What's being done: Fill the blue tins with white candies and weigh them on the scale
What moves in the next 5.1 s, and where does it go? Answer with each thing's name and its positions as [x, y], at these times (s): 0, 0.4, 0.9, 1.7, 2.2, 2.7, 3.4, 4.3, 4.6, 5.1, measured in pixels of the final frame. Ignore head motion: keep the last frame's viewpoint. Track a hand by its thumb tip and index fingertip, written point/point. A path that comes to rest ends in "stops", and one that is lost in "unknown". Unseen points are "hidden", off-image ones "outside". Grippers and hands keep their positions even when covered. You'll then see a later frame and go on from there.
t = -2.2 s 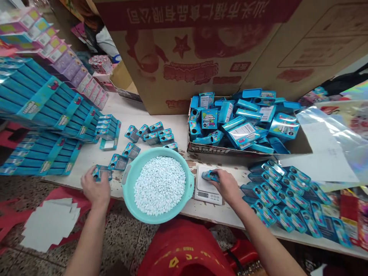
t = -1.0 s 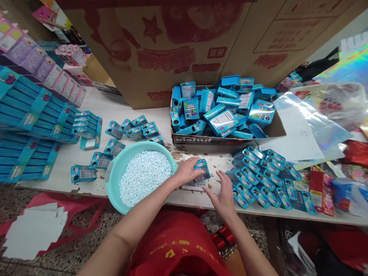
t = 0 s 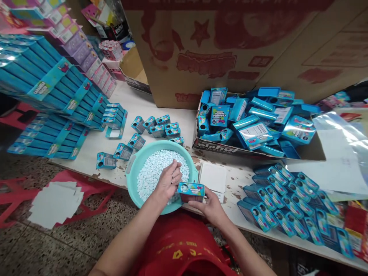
blue candy tin: [191, 192] [221, 178] [219, 178] [224, 180] [185, 191] [187, 192] [223, 182] [224, 182] [224, 182] [207, 187]
blue candy tin: [254, 215] [254, 215] [251, 212] [241, 206] [245, 212] [245, 212] [245, 212] [242, 210] [243, 210] [246, 213]
left hand: [177, 158]/[180, 166] [177, 166]/[176, 162] [184, 164]/[183, 161] [228, 185]/[234, 176] [184, 166]/[191, 170] [178, 162]/[181, 169] [177, 162]/[180, 165] [212, 173]/[208, 175] [210, 166]/[206, 169] [193, 156]/[200, 167]
right hand: [188, 201]/[191, 191] [216, 180]/[220, 177] [253, 212]/[258, 214] [238, 204]/[249, 199] [187, 189]/[191, 188] [186, 202]/[188, 191] [221, 187]/[231, 179] [244, 214]/[248, 209] [236, 210]/[253, 207] [210, 186]/[208, 179]

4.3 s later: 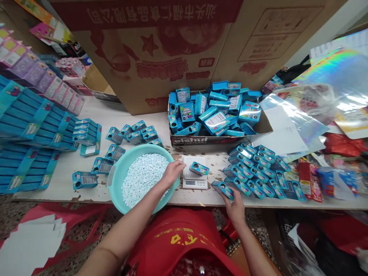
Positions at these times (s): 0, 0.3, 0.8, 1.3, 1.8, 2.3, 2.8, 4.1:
blue candy tin: [199, 169] [199, 169] [184, 176] [175, 180] [107, 151] [102, 147] stops
blue candy tin: [223, 190] [222, 189] [225, 191] [225, 191] [225, 191] [222, 189] [196, 165] [167, 178]
left hand: [187, 164]/[185, 166] [184, 158]/[182, 161] [166, 153]/[176, 161] [153, 159]/[158, 166] [114, 153]/[106, 146] [103, 149]/[95, 147] [151, 157]/[152, 154] [155, 159]/[161, 161]
right hand: [223, 192]/[227, 187] [214, 190]/[227, 183] [185, 174]/[185, 169] [175, 181]/[176, 176] [193, 181]/[199, 166] [222, 190]/[224, 182] [198, 168]/[201, 158] [166, 170]/[172, 175]

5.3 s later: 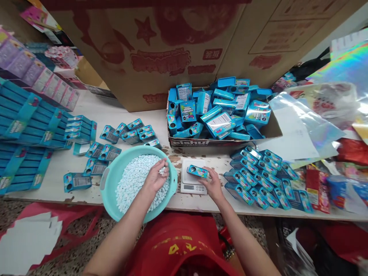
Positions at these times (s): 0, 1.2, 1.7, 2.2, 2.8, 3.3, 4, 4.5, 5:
blue candy tin: [198, 172] [197, 171] [197, 171] [197, 171] [197, 171] [197, 171] [198, 172] [191, 168] [109, 150]
blue candy tin: [240, 194] [226, 191] [225, 191] [223, 191] [225, 190] [225, 190] [224, 190] [224, 194] [211, 184]
left hand: [165, 162]/[166, 160] [187, 165]/[184, 168] [198, 173]/[197, 165] [190, 163]/[186, 164] [190, 161]/[186, 169] [196, 165]/[192, 167] [195, 171]/[192, 172] [182, 172]/[182, 172] [105, 152]/[105, 154]
right hand: [200, 177]/[203, 169] [223, 192]/[224, 191] [224, 192]/[224, 190] [221, 192]/[223, 191] [222, 191]/[224, 191] [222, 191]/[225, 190] [222, 191]/[224, 190] [218, 193]/[225, 191] unknown

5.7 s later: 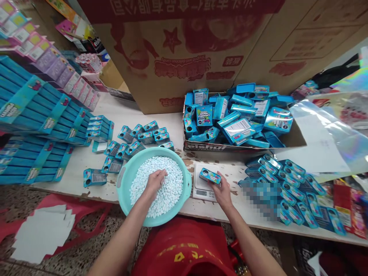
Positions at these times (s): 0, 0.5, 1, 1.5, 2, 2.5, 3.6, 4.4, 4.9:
blue candy tin: [210, 177] [210, 178] [210, 178] [179, 191] [177, 196] [180, 199] [213, 177] [213, 177] [202, 182]
blue candy tin: hidden hidden hidden hidden hidden hidden [255, 189] [243, 195] [248, 200]
left hand: [167, 169]/[167, 175] [165, 165]/[167, 168] [171, 165]/[171, 174] [166, 163]/[177, 165] [165, 167]/[168, 172] [173, 168]/[176, 175] [175, 163]/[177, 164] [180, 169]/[180, 169] [174, 159]/[183, 161]
right hand: [211, 181]/[215, 175] [219, 196]/[224, 188] [214, 186]/[221, 178] [180, 187]/[182, 191] [175, 198]/[177, 191] [180, 202]/[181, 193] [247, 185]/[253, 184] [241, 193]/[245, 193] [199, 178]/[199, 174]

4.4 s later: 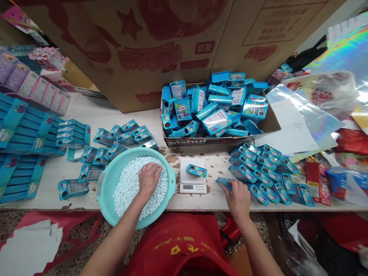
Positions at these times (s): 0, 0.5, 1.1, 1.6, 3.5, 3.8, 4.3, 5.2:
blue candy tin: [197, 171] [184, 179] [163, 195] [199, 170] [84, 174] [89, 187] [88, 181] [87, 191]
blue candy tin: [227, 185] [231, 189] [231, 189] [231, 189] [230, 192] [207, 174] [194, 168] [171, 178]
left hand: [161, 168]/[160, 168] [152, 160]/[162, 160] [145, 168]/[149, 176] [155, 170]/[157, 170] [77, 177]/[66, 171] [93, 187]/[86, 183] [98, 174]/[96, 170] [144, 164]/[157, 162]
right hand: [223, 184]/[227, 182] [177, 176]/[178, 172] [155, 201]/[160, 190] [195, 174]/[200, 167] [224, 192]/[234, 193] [204, 178]/[212, 172] [214, 173]/[221, 165] [168, 184]/[168, 173]

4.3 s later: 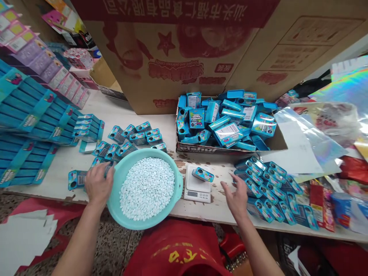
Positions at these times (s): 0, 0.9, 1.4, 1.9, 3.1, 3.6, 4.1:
blue candy tin: [99, 173] [97, 183] stops
blue candy tin: [203, 175] [184, 180] [176, 184] [181, 184] [204, 180] stops
small white digital scale: [198, 183] [198, 183] [198, 183] [198, 183] [198, 183] [200, 182] [214, 187]
left hand: [113, 167]/[110, 163] [158, 163]/[170, 164] [161, 169]/[163, 171] [166, 163]/[168, 168] [196, 201]/[192, 196] [189, 201]/[185, 195] unknown
right hand: [223, 181]/[229, 175] [182, 185]/[182, 175] [172, 190]/[174, 180] [181, 190]/[182, 180] [219, 192]/[217, 187] [209, 167]/[206, 165] [225, 173]/[222, 170]

